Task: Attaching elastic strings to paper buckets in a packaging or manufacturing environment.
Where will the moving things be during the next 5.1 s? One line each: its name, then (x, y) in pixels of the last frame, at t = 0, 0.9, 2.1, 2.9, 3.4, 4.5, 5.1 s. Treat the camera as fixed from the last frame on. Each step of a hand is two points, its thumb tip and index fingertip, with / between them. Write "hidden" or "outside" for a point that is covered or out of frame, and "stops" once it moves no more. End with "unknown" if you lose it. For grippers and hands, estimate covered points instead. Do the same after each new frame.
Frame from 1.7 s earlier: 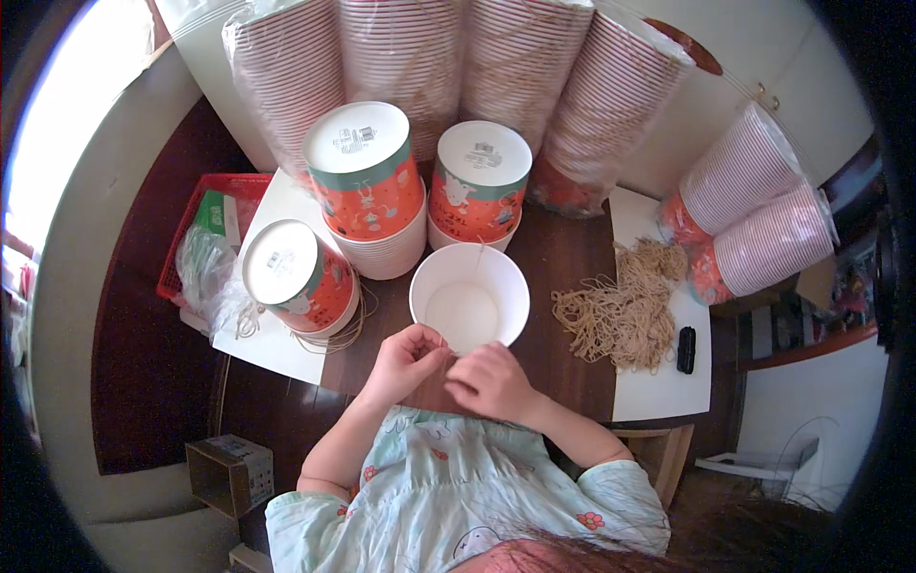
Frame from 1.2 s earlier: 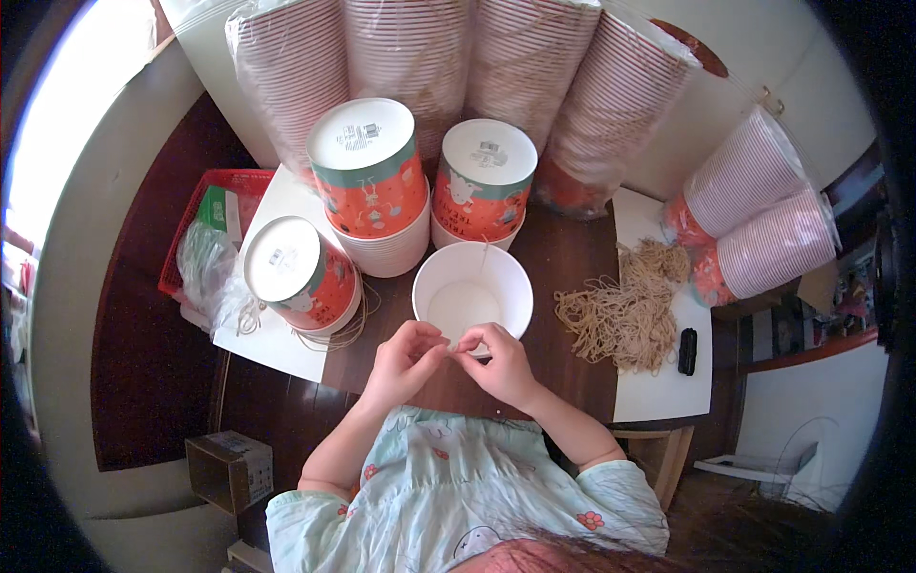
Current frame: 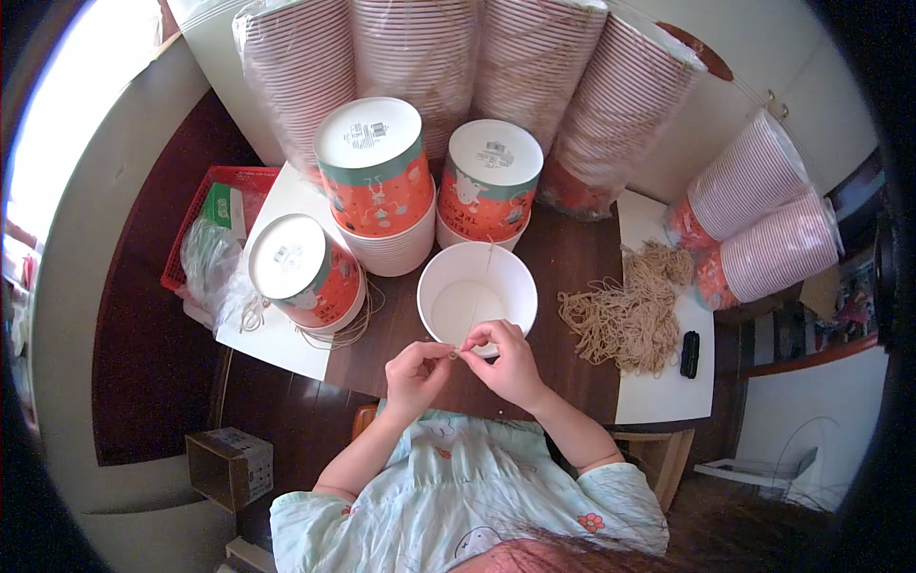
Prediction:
tan elastic string: (474, 318) (473, 312) (491, 313) (491, 311) stops

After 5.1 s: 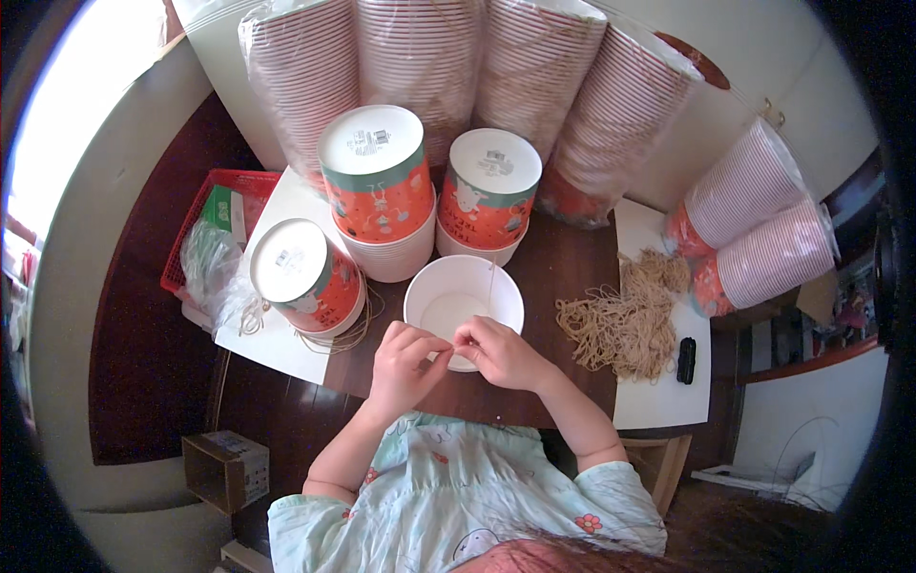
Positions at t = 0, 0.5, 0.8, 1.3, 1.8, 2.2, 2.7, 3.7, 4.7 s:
orange printed paper bucket: (464, 307) (457, 313) (464, 313) (470, 312) (475, 308) (474, 307) (486, 311) (242, 241) (273, 254)
tan elastic string: (485, 312) (475, 329) (493, 332) (489, 331) (498, 301) (496, 299) (507, 303) (293, 341) (321, 337)
left hand: (446, 354)/(443, 347) (437, 365)/(433, 358) (437, 363)/(434, 356) (443, 362)/(439, 350) (435, 361)/(431, 353) (431, 365)/(429, 358) (429, 355)/(431, 354) (239, 328)/(236, 344) (276, 310)/(267, 305)
right hand: (460, 350)/(463, 339) (482, 320)/(488, 304) (506, 316)/(513, 299) (485, 339)/(488, 322) (447, 360)/(445, 347) (448, 357)/(449, 351) (451, 360)/(453, 355) (355, 375)/(328, 346) (351, 337)/(342, 329)

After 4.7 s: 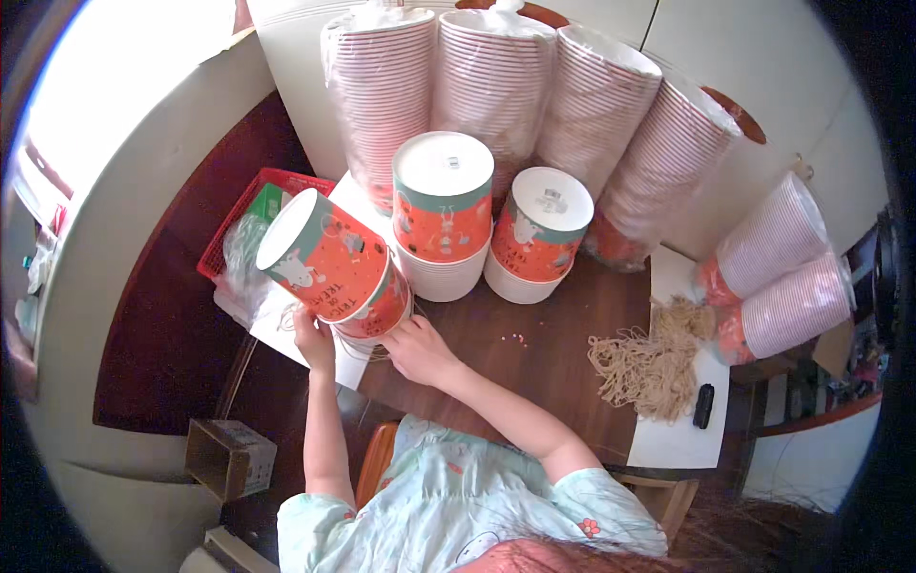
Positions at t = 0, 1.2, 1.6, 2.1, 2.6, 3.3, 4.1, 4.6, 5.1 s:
orange printed paper bucket: (326, 258) (352, 279) stops
orange printed paper bucket: (442, 195) (442, 195) (442, 195) (455, 194) (460, 189) (485, 327) (527, 355) (533, 351) hidden
tan elastic string: (365, 344) (393, 350) (411, 338) stops
left hand: (319, 312)/(311, 306) (359, 311)/(345, 289) (389, 268)/(371, 228) (454, 216)/(431, 190) (449, 200)/(422, 175) (412, 296)/(431, 287) (457, 361)/(473, 354) (473, 364)/(477, 359) unknown
right hand: (392, 347)/(385, 339) (401, 370)/(391, 352) (423, 391)/(416, 370) (436, 401)/(435, 382) (435, 401)/(435, 386) (547, 377)/(545, 337) (565, 392)/(592, 350) (534, 416)/(557, 381) (581, 451)/(597, 418)

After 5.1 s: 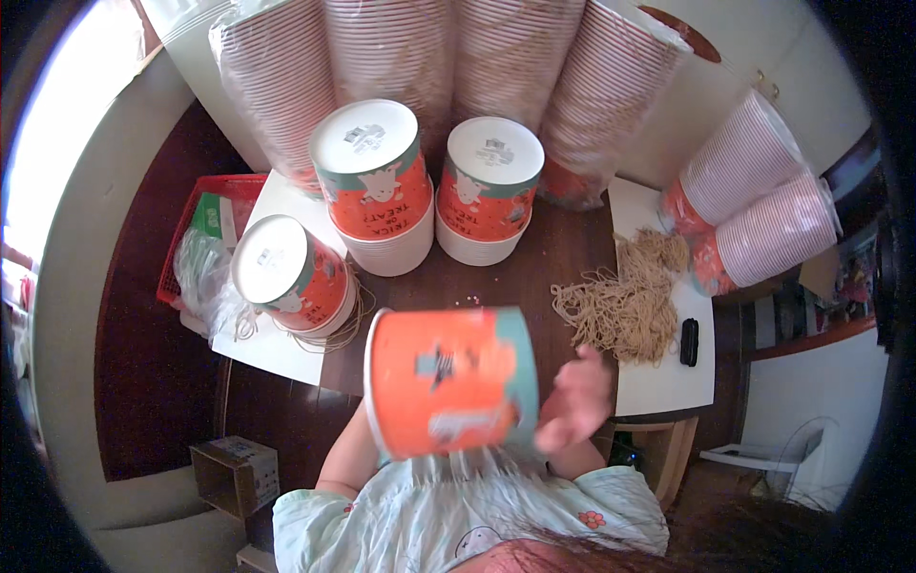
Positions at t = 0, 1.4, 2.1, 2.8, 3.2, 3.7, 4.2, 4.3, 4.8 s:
orange printed paper bucket: hidden (439, 439) (443, 429) (477, 350) (493, 336) stops
tan elastic string: hidden hidden hidden (587, 331) (595, 317) (550, 316) (535, 316) (539, 315) (509, 323)
right hand: (551, 427)/(563, 388) (458, 358)/(459, 352) (467, 348)/(472, 346) (584, 329)/(592, 329) (599, 315)/(601, 313) (586, 302)/(592, 292) (570, 298)/(576, 289) (555, 301)/(564, 292) (464, 336)/(463, 314)

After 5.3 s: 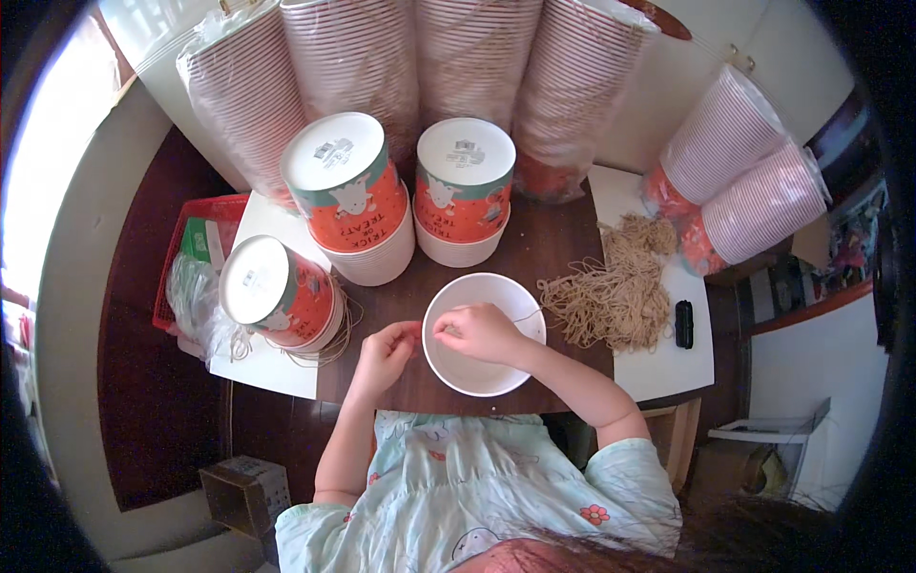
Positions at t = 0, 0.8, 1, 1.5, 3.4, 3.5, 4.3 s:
tan elastic string: (515, 321) (514, 320) (514, 320) (512, 320) (504, 301) (504, 301) (430, 325)
left hand: (409, 337)/(418, 325) (417, 344)/(424, 332) (419, 345)/(423, 332) (420, 344)/(419, 335) (430, 325)/(432, 321) (430, 325)/(432, 322) (417, 321)/(416, 321)

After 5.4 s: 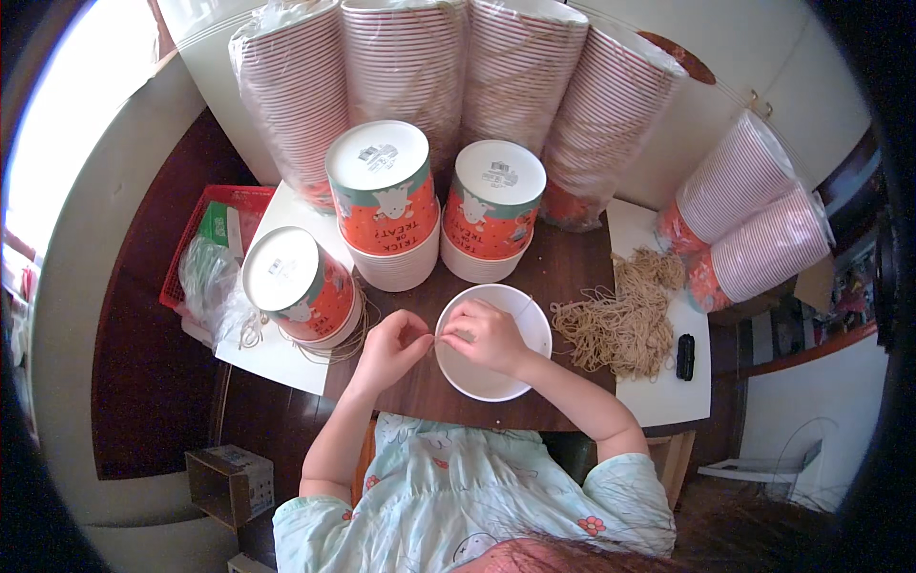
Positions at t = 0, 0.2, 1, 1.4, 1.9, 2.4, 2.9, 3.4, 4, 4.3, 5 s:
right hand: (446, 340)/(450, 334) (445, 340)/(450, 336) (444, 339)/(448, 334) (444, 341)/(446, 334) (447, 331)/(449, 315) (442, 345)/(442, 337) (444, 336)/(448, 332) (447, 332)/(448, 330) (448, 332)/(447, 331) (449, 332)/(448, 331) (450, 339)/(453, 338)

